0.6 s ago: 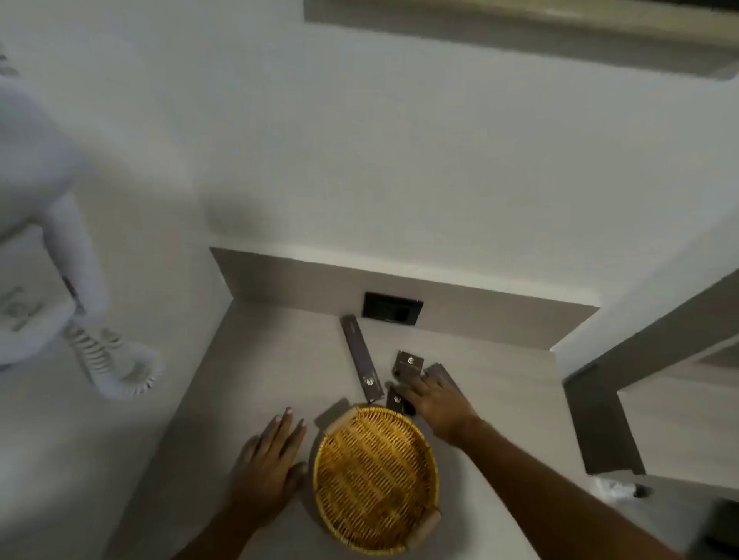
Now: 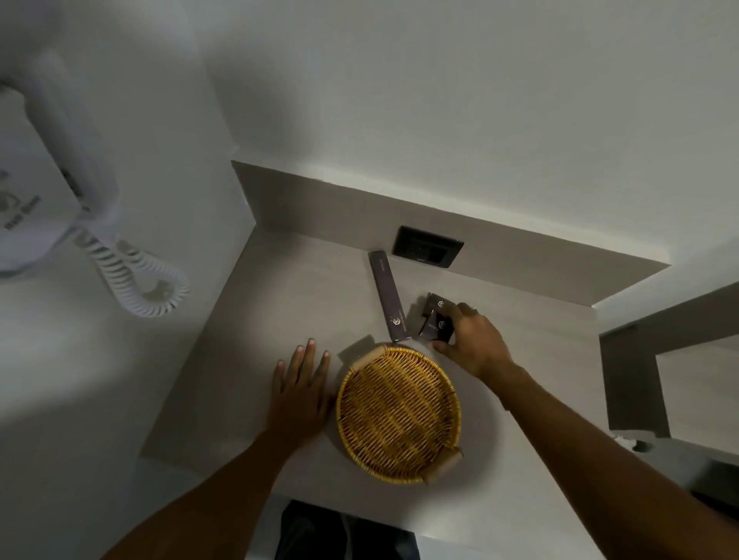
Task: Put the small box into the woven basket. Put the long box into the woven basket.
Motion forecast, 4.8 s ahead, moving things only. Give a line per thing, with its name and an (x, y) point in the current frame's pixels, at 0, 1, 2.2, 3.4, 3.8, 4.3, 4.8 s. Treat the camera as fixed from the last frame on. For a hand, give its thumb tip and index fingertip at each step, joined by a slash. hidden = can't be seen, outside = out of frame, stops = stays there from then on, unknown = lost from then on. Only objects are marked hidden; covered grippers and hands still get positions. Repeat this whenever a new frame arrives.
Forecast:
small dark square box: (436, 327) (363, 427) stops
small dark square box: (436, 305) (436, 305) (391, 413) stops
long brown box: (481, 346) (481, 346) (481, 346) (508, 355) (445, 429) (419, 434) (417, 432)
left hand: (335, 382)/(320, 366) (333, 398)/(329, 359) (336, 402)/(330, 356) (337, 402)/(330, 356) (334, 408)/(329, 357) (332, 407)/(330, 354) (333, 404)/(329, 361)
right hand: (431, 344)/(440, 309) (382, 388)/(389, 385) (403, 424)/(390, 386) (560, 401)/(564, 372) (507, 439)/(484, 400) (471, 434)/(457, 400) (380, 327)/(397, 315)

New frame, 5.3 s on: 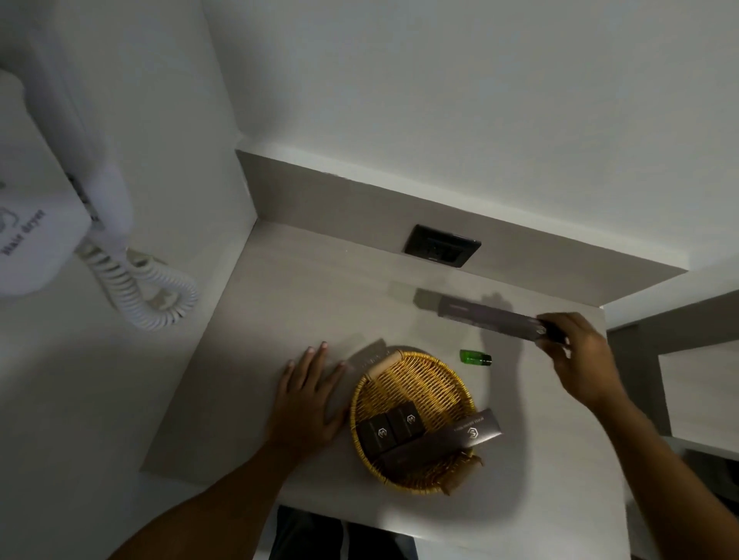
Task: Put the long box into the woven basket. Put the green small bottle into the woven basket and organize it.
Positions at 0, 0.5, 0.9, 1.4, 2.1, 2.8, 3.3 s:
long brown box: (499, 321) (415, 381) stops
small green bottle: (475, 358) (475, 358) (475, 358) (494, 355) (448, 402) (455, 410) (455, 410)
left hand: (347, 409)/(341, 362) (345, 411)/(340, 362) (346, 411)/(339, 363) (345, 411)/(339, 362) (345, 413)/(340, 361) (356, 372)/(353, 352) (374, 365)/(368, 359)
right hand: (545, 349)/(543, 326) (460, 370)/(446, 350) (476, 370)/(485, 334) (501, 363)/(503, 353) (445, 406)/(452, 400) (476, 462)/(488, 465) (473, 455)/(464, 461)

